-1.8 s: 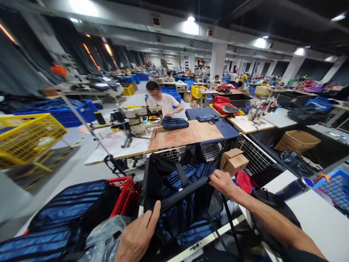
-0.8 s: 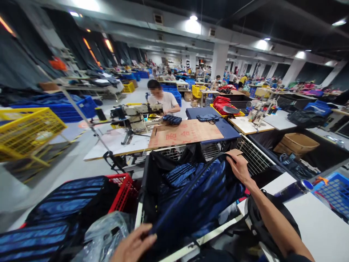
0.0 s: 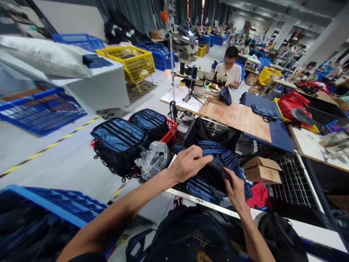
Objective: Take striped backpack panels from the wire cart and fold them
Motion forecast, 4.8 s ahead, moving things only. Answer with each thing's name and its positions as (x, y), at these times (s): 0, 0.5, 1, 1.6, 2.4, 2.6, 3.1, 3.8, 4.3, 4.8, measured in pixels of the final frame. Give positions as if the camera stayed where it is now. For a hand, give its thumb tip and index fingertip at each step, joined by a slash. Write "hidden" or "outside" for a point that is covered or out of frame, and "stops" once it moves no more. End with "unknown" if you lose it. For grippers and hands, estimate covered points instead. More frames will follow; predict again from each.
blue striped backpack panel: (210, 175) (206, 169) (200, 164) (173, 177) (179, 168) stops
blue striped backpack panel: hidden hidden hidden hidden (221, 171) (223, 174) (222, 170) (228, 173) (234, 169) (233, 178)
left hand: (204, 160)/(210, 158) (185, 154)/(181, 155) (170, 149)/(169, 148) (154, 160)/(153, 158) (176, 168)/(171, 162) (176, 169)/(171, 162) (177, 168)/(171, 162) (212, 162)/(216, 169) (247, 176)/(240, 172) (228, 154)/(224, 159)
right hand: (226, 176)/(222, 169) (230, 168)/(227, 165) (223, 155)/(224, 157) (189, 158)/(191, 166) (212, 181)/(214, 182) (214, 183)/(219, 183) (215, 175)/(219, 175) (244, 186)/(240, 188) (244, 191)/(243, 179) (249, 208)/(244, 194)

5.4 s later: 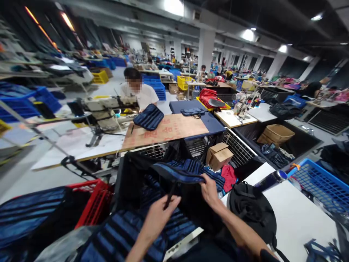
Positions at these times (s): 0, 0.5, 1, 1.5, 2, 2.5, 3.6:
blue striped backpack panel: (183, 188) (195, 172) (189, 195) (180, 230) (188, 190) (186, 199) (179, 193)
left hand: (177, 200)/(172, 205) (140, 198)/(133, 190) (195, 201)/(191, 196) (154, 236)/(145, 239) (164, 208)/(162, 210) (139, 200)/(150, 192) (85, 227)/(90, 227)
right hand: (200, 179)/(197, 178) (206, 168)/(204, 166) (201, 193)/(199, 175) (211, 233)/(211, 216) (209, 170)/(206, 171) (207, 171)/(207, 172) (205, 160)/(205, 156)

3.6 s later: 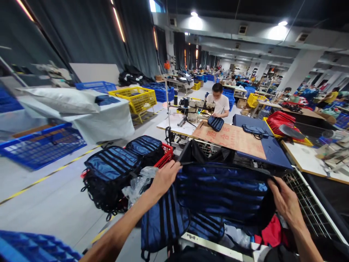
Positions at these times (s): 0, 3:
blue striped backpack panel: (225, 193) (161, 208)
left hand: (180, 168)/(180, 170) (169, 213)/(170, 200)
right hand: (270, 182)/(267, 178) (207, 208)/(209, 205)

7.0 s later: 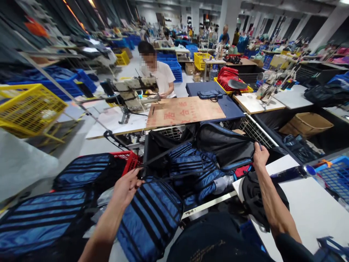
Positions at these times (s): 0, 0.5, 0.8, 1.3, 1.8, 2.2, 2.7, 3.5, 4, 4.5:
blue striped backpack panel: (226, 146) (235, 146) (234, 151) (223, 157) (193, 173) (212, 175) (207, 191) (197, 169) (201, 179) (217, 175)
left hand: (141, 170)/(142, 169) (115, 170)/(115, 176) (118, 175)/(118, 181) (187, 164)/(189, 165) (191, 153)/(186, 147) (203, 181)/(204, 176) (201, 192)/(195, 191) (170, 160)/(175, 158) (194, 171)/(197, 168) unknown
right hand: (257, 142)/(255, 150) (265, 146)/(261, 148) (267, 151)/(264, 154) (243, 150)/(241, 146) (221, 196)/(215, 185) (225, 173)/(228, 164) (222, 195)/(228, 183) (224, 159)/(226, 163) (214, 167)/(203, 160) (252, 140)/(247, 133)

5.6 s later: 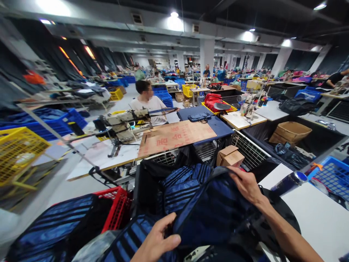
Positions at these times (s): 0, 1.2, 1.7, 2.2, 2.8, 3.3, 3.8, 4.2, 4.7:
blue striped backpack panel: (213, 211) outside outside stops
blue striped backpack panel: hidden hidden (190, 196) (190, 196) (191, 190) (200, 198) (188, 206) (201, 199) (194, 197)
left hand: (179, 232)/(179, 223) outside outside outside/(143, 255) (149, 254)/(142, 255) (166, 200)/(167, 200) (207, 205)/(207, 202) (225, 225)/(225, 227) (169, 182)/(170, 184)
right hand: (228, 175)/(222, 171) (143, 216)/(148, 214) (201, 218)/(203, 217) (200, 195)/(202, 193) (199, 182)/(200, 185) (222, 191)/(225, 187) (192, 200)/(192, 191) (205, 180)/(208, 187) (206, 213)/(204, 194)

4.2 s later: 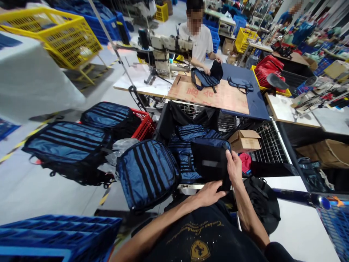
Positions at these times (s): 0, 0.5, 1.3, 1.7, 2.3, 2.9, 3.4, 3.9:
blue striped backpack panel: (211, 160) (206, 156) (199, 153) (203, 163) (204, 150) (237, 156) (209, 166) (212, 174)
left hand: (225, 191)/(223, 191) (196, 132)/(194, 134) (205, 146)/(201, 148) (208, 154)/(204, 160) (222, 157)/(217, 161) (180, 146)/(176, 139) (222, 150)/(220, 147) (195, 167)/(202, 168)
right hand: (227, 150)/(225, 156) (213, 173)/(217, 159) (218, 177)/(216, 162) (217, 171)/(214, 159) (216, 161)/(216, 154) (252, 150)/(246, 152) (210, 183)/(211, 170) (234, 183)/(237, 181)

